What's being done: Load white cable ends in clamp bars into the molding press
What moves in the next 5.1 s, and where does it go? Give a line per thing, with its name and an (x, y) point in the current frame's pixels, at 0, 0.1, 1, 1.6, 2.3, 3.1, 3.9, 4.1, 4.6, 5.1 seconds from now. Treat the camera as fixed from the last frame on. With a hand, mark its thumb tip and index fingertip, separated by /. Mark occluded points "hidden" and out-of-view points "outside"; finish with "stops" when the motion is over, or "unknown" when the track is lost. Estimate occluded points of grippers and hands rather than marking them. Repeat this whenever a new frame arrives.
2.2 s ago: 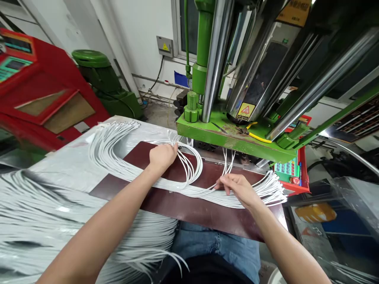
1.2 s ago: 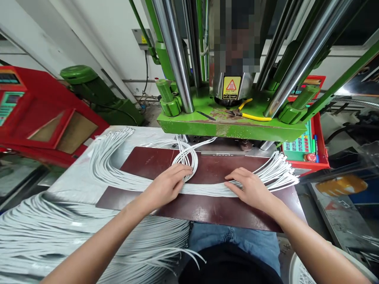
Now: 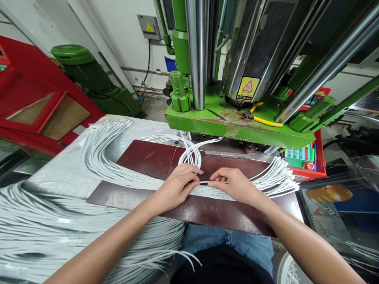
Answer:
four white cables with bare plugs: (203, 183) (206, 182) (208, 188) (226, 186) (268, 190) (280, 258) (262, 256) (265, 253) (273, 260) (278, 261)
metal clamp bar: (230, 156) (230, 156) (230, 156) (230, 156) (230, 156) (230, 156) (243, 158) (285, 180) (299, 199) (308, 200)
left hand: (198, 181)/(200, 186) (198, 182)/(200, 186) (201, 192)/(201, 191) (201, 190)/(198, 193) (261, 191)/(247, 200) (305, 228)/(302, 236) (283, 219)/(280, 229) (290, 223)/(281, 235) (297, 231)/(287, 240) (291, 222)/(285, 235)
right hand: (212, 180)/(215, 183) (212, 180)/(215, 186) (216, 190)/(218, 190) (281, 187)/(276, 177) (307, 198)/(287, 200) (291, 197)/(262, 204) (249, 162)/(250, 161) (285, 188)/(276, 182) (301, 201)/(279, 187) (306, 203)/(284, 186)

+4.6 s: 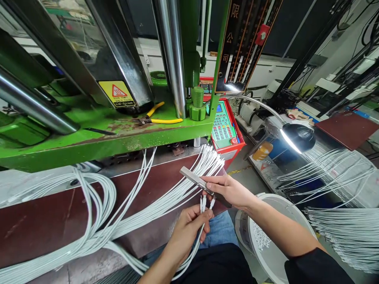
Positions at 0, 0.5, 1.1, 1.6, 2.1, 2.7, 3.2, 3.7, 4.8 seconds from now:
four white cables with bare plugs: (194, 248) (196, 247) (196, 249) (196, 249) (196, 250) (197, 247) (197, 249) (197, 246) (180, 225)
metal clamp bar: (203, 185) (206, 183) (205, 185) (205, 185) (205, 188) (206, 186) (206, 186) (205, 188) (168, 175)
left hand: (214, 208)/(213, 219) (208, 204)/(209, 216) (211, 206)/(207, 215) (210, 203)/(207, 214) (205, 202)/(203, 215) (203, 202)/(202, 207) (197, 201)/(198, 210) (197, 201)/(198, 211) (148, 185)/(149, 184)
right hand: (206, 185)/(196, 180) (208, 185)/(198, 178) (209, 187)/(199, 181) (209, 187)/(199, 179) (211, 190)/(200, 184) (213, 188)/(203, 181) (212, 188)/(202, 182) (210, 190)/(202, 185) (172, 175)/(167, 172)

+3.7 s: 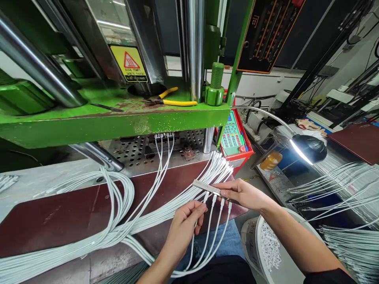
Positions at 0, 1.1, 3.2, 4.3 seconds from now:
four white cables with bare plugs: (205, 251) (186, 226) (177, 244) (177, 244)
metal clamp bar: (214, 190) (180, 175) hidden (177, 177)
metal clamp bar: (163, 137) hidden (176, 175) (180, 206)
four white cables with molded plugs: (153, 188) (153, 188) (173, 243) outside
white plastic molding runner: (164, 136) hidden (178, 183) (190, 218)
left hand: (205, 203)/(206, 215) (161, 181)/(161, 181) (155, 183)/(171, 183) (181, 191)/(187, 199)
right hand: (220, 193)/(210, 187) (181, 175)/(176, 173) (203, 153)/(196, 164) (194, 221)/(186, 189)

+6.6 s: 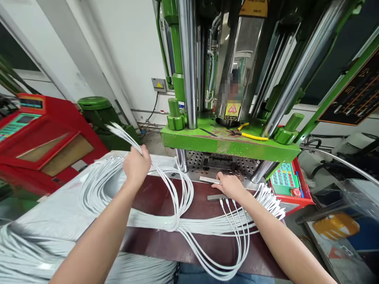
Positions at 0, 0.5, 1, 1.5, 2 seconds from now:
four white cables with molded plugs: (169, 188) (184, 211) (169, 206) (169, 201) (173, 199)
left hand: (147, 149)/(149, 156) (198, 198)/(193, 205) (186, 184)/(179, 189) (171, 172)/(168, 177) (174, 169)/(166, 168)
right hand: (213, 186)/(219, 180) (210, 182)/(217, 180) (210, 182)/(216, 180) (239, 187)/(241, 188) (241, 187)/(241, 189)

